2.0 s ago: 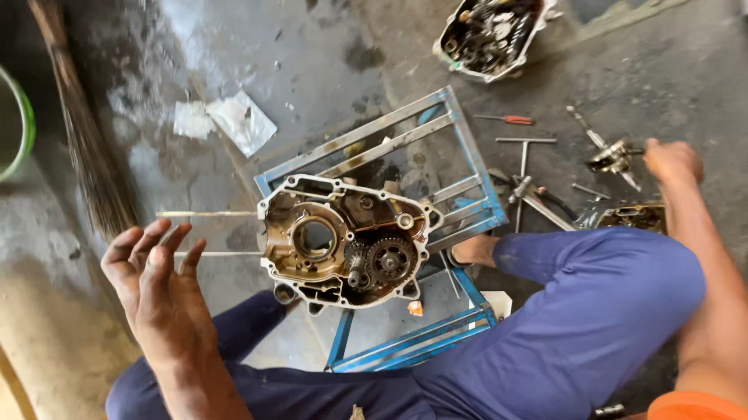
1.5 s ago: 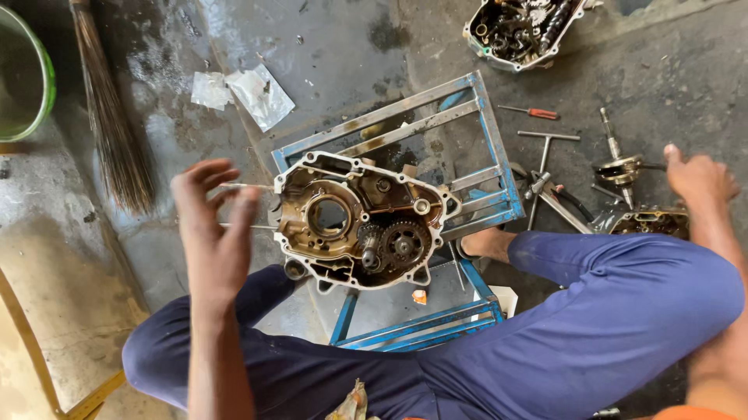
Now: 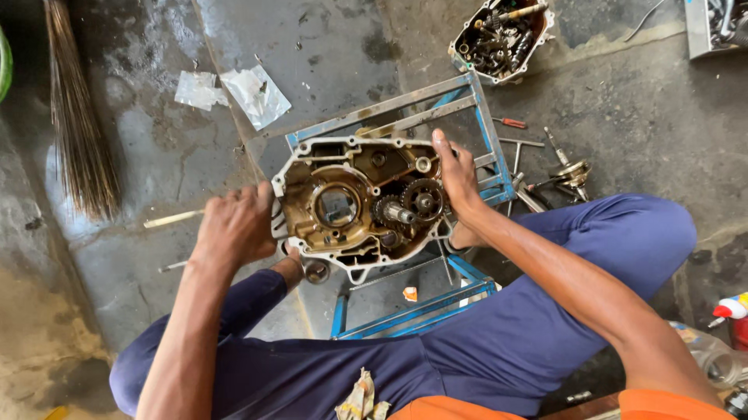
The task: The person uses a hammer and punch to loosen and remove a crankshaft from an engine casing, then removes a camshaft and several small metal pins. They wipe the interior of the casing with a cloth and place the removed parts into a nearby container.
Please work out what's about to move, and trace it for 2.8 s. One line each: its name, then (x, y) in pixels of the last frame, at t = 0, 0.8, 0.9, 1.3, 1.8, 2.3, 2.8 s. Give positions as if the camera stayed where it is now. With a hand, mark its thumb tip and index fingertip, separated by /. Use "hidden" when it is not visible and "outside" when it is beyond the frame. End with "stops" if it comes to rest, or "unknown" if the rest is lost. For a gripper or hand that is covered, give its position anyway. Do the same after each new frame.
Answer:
engine casing half with two long studs: (360, 203) (346, 199) (349, 200) (347, 194) (351, 192) stops
left hand: (258, 231)/(254, 202) (245, 225)/(244, 194) (249, 227)/(248, 195) (248, 222)/(245, 190) (254, 212)/(252, 178) (258, 217)/(254, 174) (260, 214)/(257, 175)

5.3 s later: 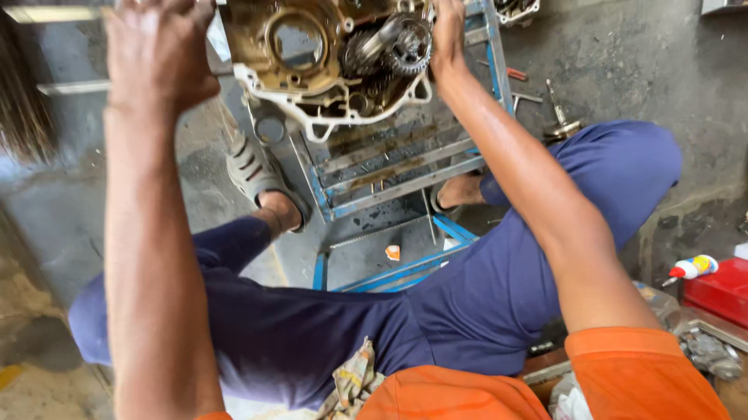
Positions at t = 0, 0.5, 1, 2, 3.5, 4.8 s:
engine casing half with two long studs: (330, 49) (317, 51) (205, 55) (209, 90) (379, 117) (400, 111)
transmission shaft with large gears: (406, 44) (406, 44) (406, 44) (406, 44) (406, 44) (439, 106)
slim transmission shaft with small gears: (367, 51) (367, 51) (367, 51) (367, 51) (367, 51) (418, 124)
left hand: (188, 63)/outside (185, 93)/(194, 34) (56, 129)/(68, 81) (94, 155)/(94, 109) (291, 164)/(266, 108) (419, 137)/(423, 114)
right hand: outside outside/(430, 15) outside outside/(309, 32) (452, 54)/(462, 29) (421, 132)/(426, 80)

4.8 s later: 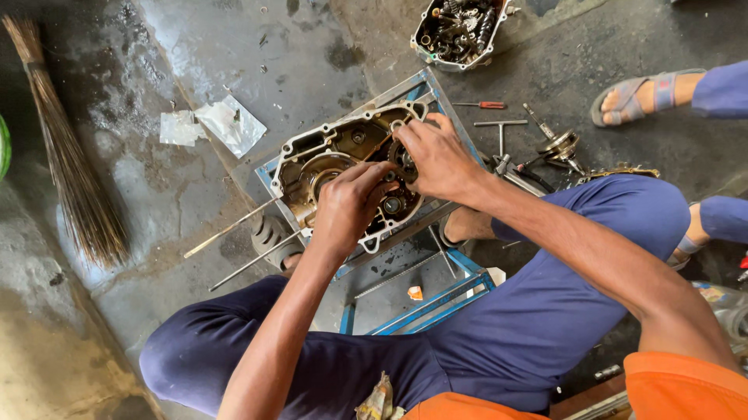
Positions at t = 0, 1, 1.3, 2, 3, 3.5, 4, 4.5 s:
transmission shaft with large gears: (404, 159) (406, 171) (404, 173) (424, 160) (285, 176) (279, 172) (267, 172) (266, 173)
left hand: (392, 189)/(391, 170) (398, 189)/(389, 174) (402, 190)/(388, 179) (412, 180)/(376, 134) (209, 144)/(261, 114) (189, 149)/(256, 106) (171, 153)/(237, 110) (168, 154)/(236, 110)
right hand: (405, 180)/(396, 137) (413, 191)/(401, 148) (411, 190)/(407, 148) (418, 180)/(426, 124) (412, 179)/(407, 165) (440, 118)/(421, 98) (476, 99)/(498, 55) (415, 179)/(408, 160)

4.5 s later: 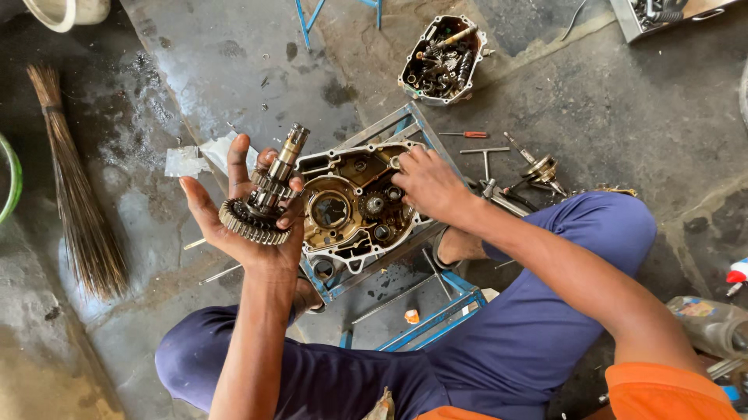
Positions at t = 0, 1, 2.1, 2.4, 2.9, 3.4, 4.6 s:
transmission shaft with large gears: (267, 196) (282, 197) (339, 195) (335, 201) (348, 205) (344, 217) (242, 191)
small steel gear: hidden (425, 158) (390, 143) (383, 156) (380, 187) (367, 206) (245, 162)
slim transmission shaft with small gears: (374, 204) (374, 204) (374, 204) (374, 204) hidden hidden (401, 164)
left hand: (178, 180)/(240, 139) (194, 177)/(261, 141) (269, 163)/(328, 140) (264, 164)/(328, 139) (281, 161)/(344, 155) (285, 166)/(356, 161) (182, 176)/(224, 145)
right hand: (406, 203)/(398, 185) (427, 170)/(437, 146) (394, 168)/(422, 136) (387, 182)/(420, 173) (396, 229)/(363, 153) (376, 243)/(349, 172) (403, 164)/(401, 150)

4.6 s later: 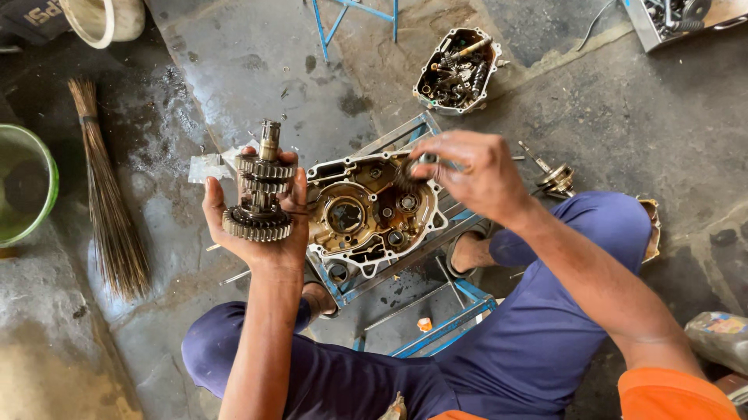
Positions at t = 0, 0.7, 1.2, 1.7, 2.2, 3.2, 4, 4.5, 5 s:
transmission shaft with large gears: (262, 196) (215, 247) (189, 275) (233, 249) (362, 183) (492, 58) (476, 70) stops
small steel gear: (265, 168) (211, 215) (185, 283) (237, 228) (366, 159) hidden hidden hidden hidden
slim transmission shaft with small gears: (415, 170) (513, 127) (455, 91) (448, 94) stops
stained beige cloth: (395, 408) hidden hidden hidden hidden hidden hidden (396, 408) outside
left hand: (207, 181)/(247, 152) (163, 229)/(206, 186) (178, 271)/(183, 260) (193, 237)/(231, 214) (336, 173)/(341, 144) (265, 226)/(236, 197) (306, 261)/(286, 227) (386, 400)/(386, 376) outside
right hand: (417, 172)/(415, 158) (511, 108)/(519, 102) (480, 79)/(477, 79) (496, 97)/(510, 96) (391, 230)/(397, 145) (492, 81)/(500, 35) (516, 53)/(523, 10) (523, 112)/(556, 55) (549, 123)/(497, 104)

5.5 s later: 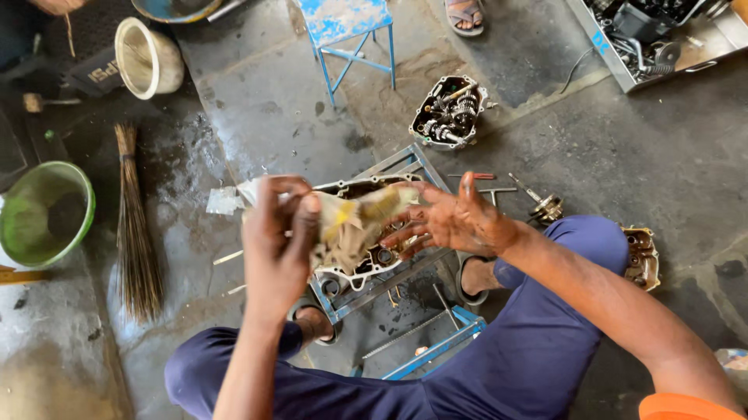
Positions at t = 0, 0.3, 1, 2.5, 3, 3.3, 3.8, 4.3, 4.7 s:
stained beige cloth: (348, 224) (381, 235) (430, 257) (469, 303) (400, 361) (415, 386) (406, 345) (379, 341) (455, 367)
left hand: (311, 209)/(304, 204) (362, 194)/(352, 182) (411, 185)/(384, 142) (454, 356)/(456, 332) (385, 330)/(397, 350) (407, 361)/(403, 368) (381, 328)/(396, 339) (342, 336)/(382, 328) outside/(487, 353)
right hand: (469, 184)/(391, 192) (423, 201)/(414, 199) (412, 264)/(402, 254) (481, 312)/(473, 289) (408, 415)/(399, 387) outside/(420, 413) outside/(399, 389) outside/(382, 380) (468, 338)/(465, 358)

